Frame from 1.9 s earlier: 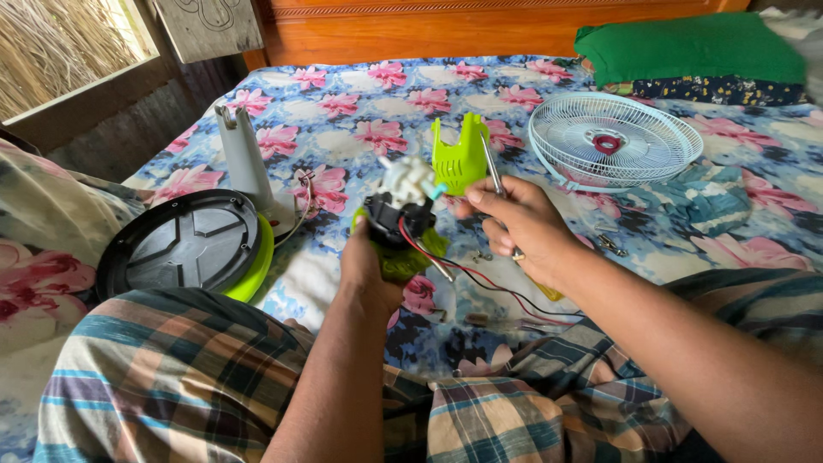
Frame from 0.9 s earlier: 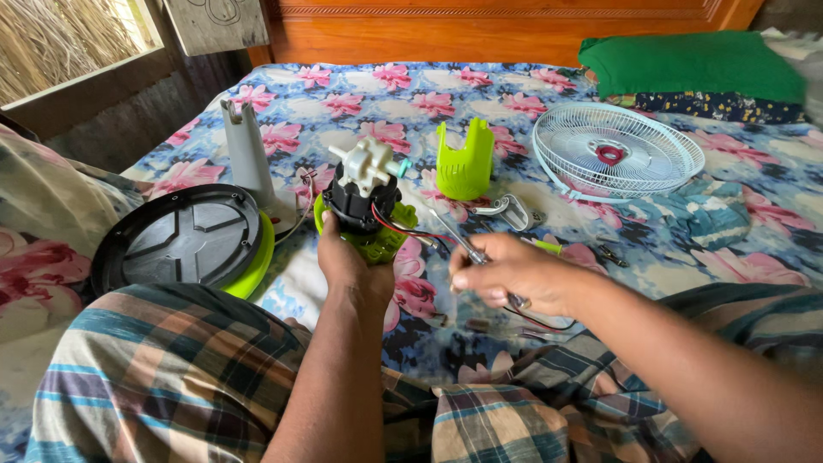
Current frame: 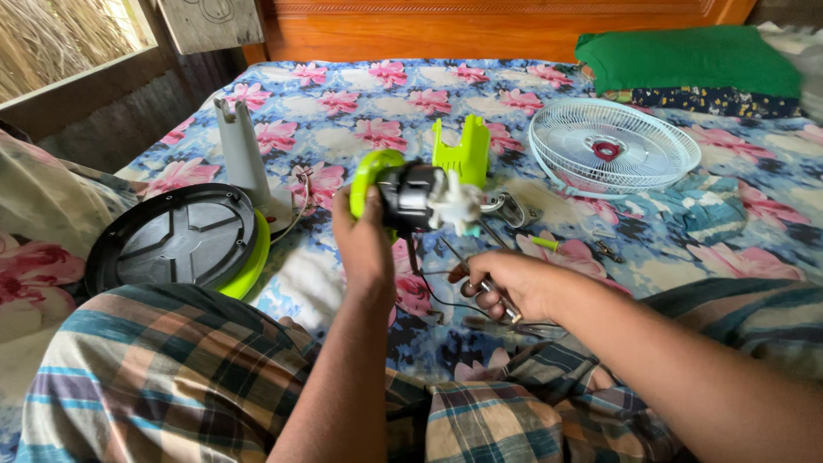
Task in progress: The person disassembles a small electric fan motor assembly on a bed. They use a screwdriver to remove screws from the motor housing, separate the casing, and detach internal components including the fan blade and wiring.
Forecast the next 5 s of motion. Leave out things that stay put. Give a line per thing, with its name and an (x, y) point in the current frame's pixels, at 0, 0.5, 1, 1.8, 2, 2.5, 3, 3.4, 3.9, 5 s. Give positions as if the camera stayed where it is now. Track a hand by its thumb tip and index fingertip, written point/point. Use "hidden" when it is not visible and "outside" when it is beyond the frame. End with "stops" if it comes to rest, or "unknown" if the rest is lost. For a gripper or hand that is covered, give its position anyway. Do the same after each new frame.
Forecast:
black fan motor with lime-green plate and wires: (403, 197) (404, 221) (405, 223) (394, 210) (385, 209) (382, 212) (376, 209) (310, 210) (221, 149) (393, 217)
white plastic gearbox with teal tip: (455, 203) (419, 184) (415, 182) (427, 183) (403, 173) (402, 174) (393, 173) (309, 161) (234, 89) (438, 213)
small clear-handled screwdriver: (484, 282) (506, 242) (485, 254) (497, 260) (489, 285) (485, 261) (471, 275) (490, 274) (485, 281) (496, 213)
left hand: (369, 191)/(372, 184) (370, 217)/(397, 208) (374, 221)/(403, 211) (362, 207)/(383, 203) (350, 210)/(373, 199) (344, 214)/(367, 203) (338, 215)/(359, 200) (278, 227)/(303, 191) (178, 170)/(187, 137) (367, 198)/(368, 201)
right hand: (473, 280)/(456, 277) (479, 236)/(457, 231) (463, 255)/(438, 241) (469, 248)/(471, 254) (471, 275)/(458, 273) (470, 251)/(455, 243) (448, 261)/(449, 267) (475, 278)/(470, 274) (469, 288)/(465, 283) (502, 223)/(492, 223)

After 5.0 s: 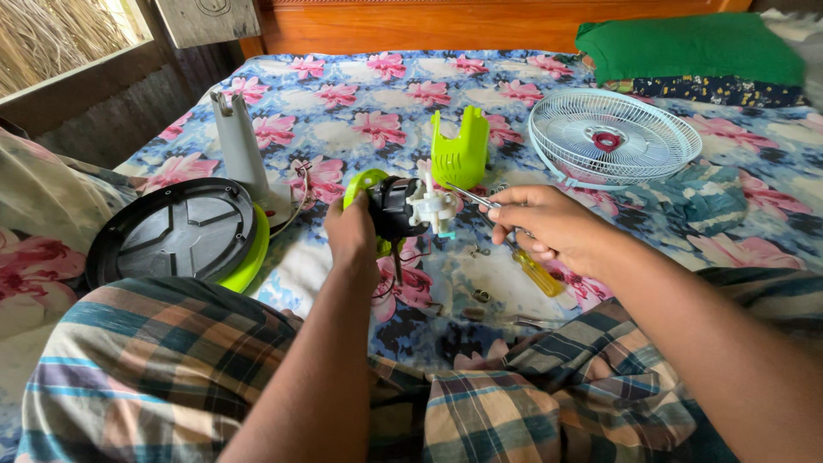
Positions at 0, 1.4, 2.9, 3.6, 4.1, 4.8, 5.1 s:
black fan motor with lime-green plate and wires: (388, 210) (402, 238) (407, 248) (409, 250) (415, 251) (407, 245) (392, 237)
white plastic gearbox with teal tip: (433, 206) (441, 236) (450, 247) (451, 253) (450, 249) (449, 243) (434, 233)
small clear-handled screwdriver: (490, 205) (473, 242) (481, 253) (481, 251) (455, 244) (499, 208) (507, 222)
left hand: (362, 191)/(364, 193) (403, 202)/(388, 226) (427, 223)/(392, 238) (429, 226)/(391, 241) (442, 231)/(405, 242) (422, 217)/(390, 239) (404, 207)/(373, 234)
right hand: (496, 215)/(486, 215) (479, 245)/(474, 254) (486, 253)/(495, 265) (475, 265)/(497, 257) (452, 257)/(456, 242) (488, 227)/(497, 230) (497, 233)/(494, 234)

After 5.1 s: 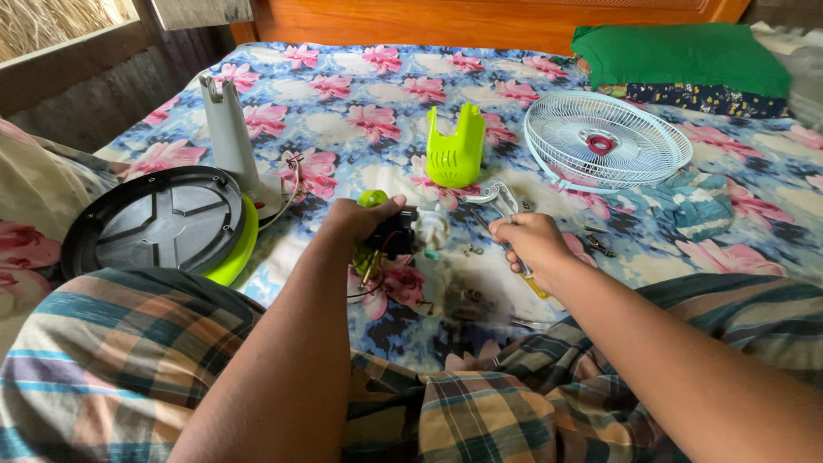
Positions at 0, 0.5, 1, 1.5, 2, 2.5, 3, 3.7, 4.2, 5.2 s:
black fan motor with lime-green plate and wires: (388, 233) (383, 252) (383, 252) (382, 206) (391, 184) (403, 174) (401, 166) (417, 177) (425, 185) (375, 169)
white plastic gearbox with teal tip: (431, 230) (421, 266) (419, 265) (424, 211) (431, 189) (441, 191) (441, 186) (455, 202) (461, 213) (419, 165)
small clear-handled screwdriver: (505, 221) (498, 265) (500, 252) (496, 226) (494, 180) (502, 200) (491, 195) (503, 208) (500, 214) (496, 223)
left hand: (402, 203)/(368, 229) (405, 229)/(362, 232) (404, 226)/(366, 232) (369, 186)/(351, 198) (369, 168)/(382, 175) (379, 155)/(389, 161) (380, 148)/(389, 157) (399, 156)/(406, 159) (408, 165)/(415, 164) (351, 158)/(358, 158)
right hand: (495, 233)/(492, 234) (473, 262)/(476, 266) (497, 277)/(499, 270) (499, 227)/(488, 220) (511, 194)/(495, 175) (503, 195)/(478, 207) (502, 193)/(494, 212) (501, 221)/(510, 213) (500, 233)/(510, 223) (492, 242)/(490, 235)

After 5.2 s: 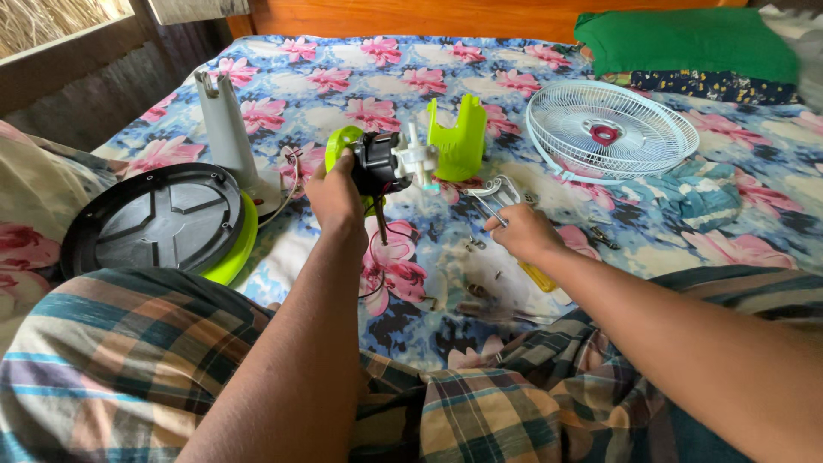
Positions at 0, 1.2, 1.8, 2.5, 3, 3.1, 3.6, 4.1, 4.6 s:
black fan motor with lime-green plate and wires: (372, 163) (363, 163) (356, 150) (413, 166) (388, 159) (387, 158) (386, 153) (381, 152) (379, 152)
white plastic gearbox with teal tip: (417, 158) (381, 145) (377, 140) (455, 173) (483, 153) (486, 149) (495, 128) stops
small clear-handled screwdriver: (496, 216) (497, 214) (474, 165) (489, 159) (515, 147) (522, 167) stops
left hand: (347, 153)/(354, 152) (328, 146)/(359, 132) (323, 144)/(353, 127) (384, 142)/(401, 150) (345, 147)/(362, 153) (343, 149)/(361, 153) (342, 148)/(368, 138) (343, 154)/(374, 137) (352, 157)/(389, 146)
right hand: (493, 235)/(491, 228) (494, 214)/(490, 205) (492, 169)/(473, 167) (450, 186)/(463, 173) (493, 154)/(497, 166) (506, 143)/(501, 157) (534, 130)/(486, 146) (526, 132)/(486, 142) (538, 129)/(510, 146)

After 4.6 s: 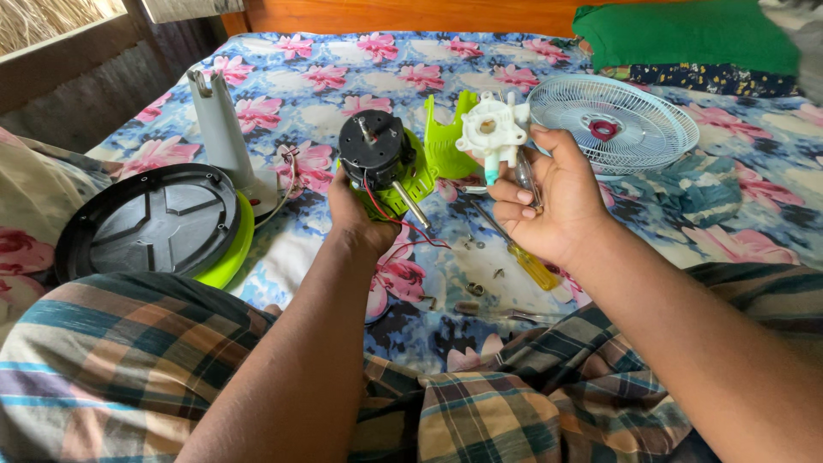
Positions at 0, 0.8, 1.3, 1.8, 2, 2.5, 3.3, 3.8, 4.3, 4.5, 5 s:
black fan motor with lime-green plate and wires: (375, 152) (336, 168) (326, 175) (334, 171) (329, 169) (329, 179) (290, 200) (298, 204) (323, 180) (339, 187) (367, 225)
white plastic gearbox with teal tip: (492, 129) (525, 193) (475, 202) (459, 197) (464, 199) (457, 206) stops
small clear-handled screwdriver: (525, 171) (550, 214) (503, 191) (483, 185) (497, 177) (401, 230) (433, 152) (428, 202) (422, 251) stops
yellow-handled screwdriver: (519, 252) (519, 252) (519, 252) (519, 252) (519, 252) (519, 252) (519, 252) (519, 252) (519, 252) (505, 258) (568, 237)
left hand: (348, 156)/(386, 145) (307, 182)/(335, 158) (297, 195)/(324, 181) (302, 192)/(329, 177) (298, 191)/(325, 174) (308, 203)/(336, 175) (259, 202)/(275, 233) (267, 204)/(280, 238) (282, 181)/(298, 200) (299, 178)/(304, 204) (342, 198)/(322, 215)
right hand: (538, 128)/(509, 146) (548, 175)/(541, 193) (484, 193)/(488, 206) (462, 197)/(478, 206) (471, 186)/(486, 196) (386, 250)/(377, 232) (429, 172)/(429, 126) (469, 219)/(457, 194) (500, 234)/(504, 233) (506, 266)/(511, 259) (566, 234)/(569, 242)

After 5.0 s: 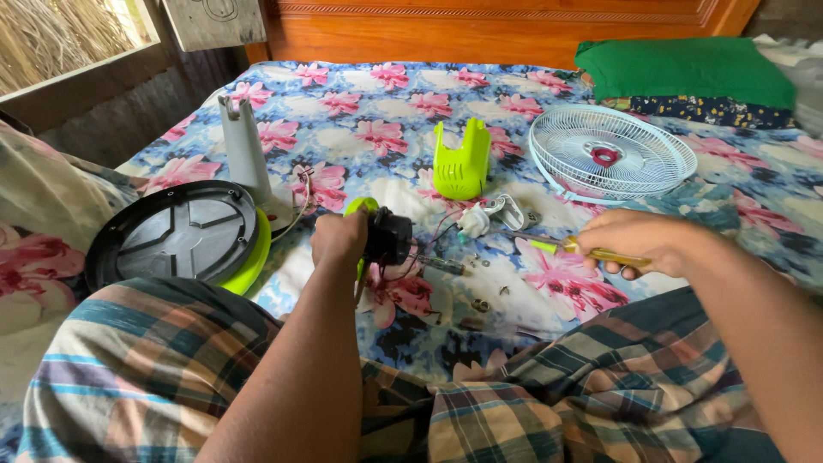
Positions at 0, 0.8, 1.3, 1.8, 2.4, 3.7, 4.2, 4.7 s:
yellow-handled screwdriver: (576, 247) (483, 255) (479, 256) (477, 253) (477, 258) (470, 263) stops
left hand: (362, 212)/(342, 228) (371, 217)/(352, 229) (369, 217)/(351, 228) (368, 216)/(355, 224) (376, 220)/(361, 229) stops
right hand: (574, 248)/(577, 255) (492, 269)/(485, 260) (489, 268)/(482, 262) (484, 267)/(479, 252) (476, 273)/(469, 253) (481, 275)/(469, 258) (489, 266)/(471, 285) (478, 273)/(482, 286)

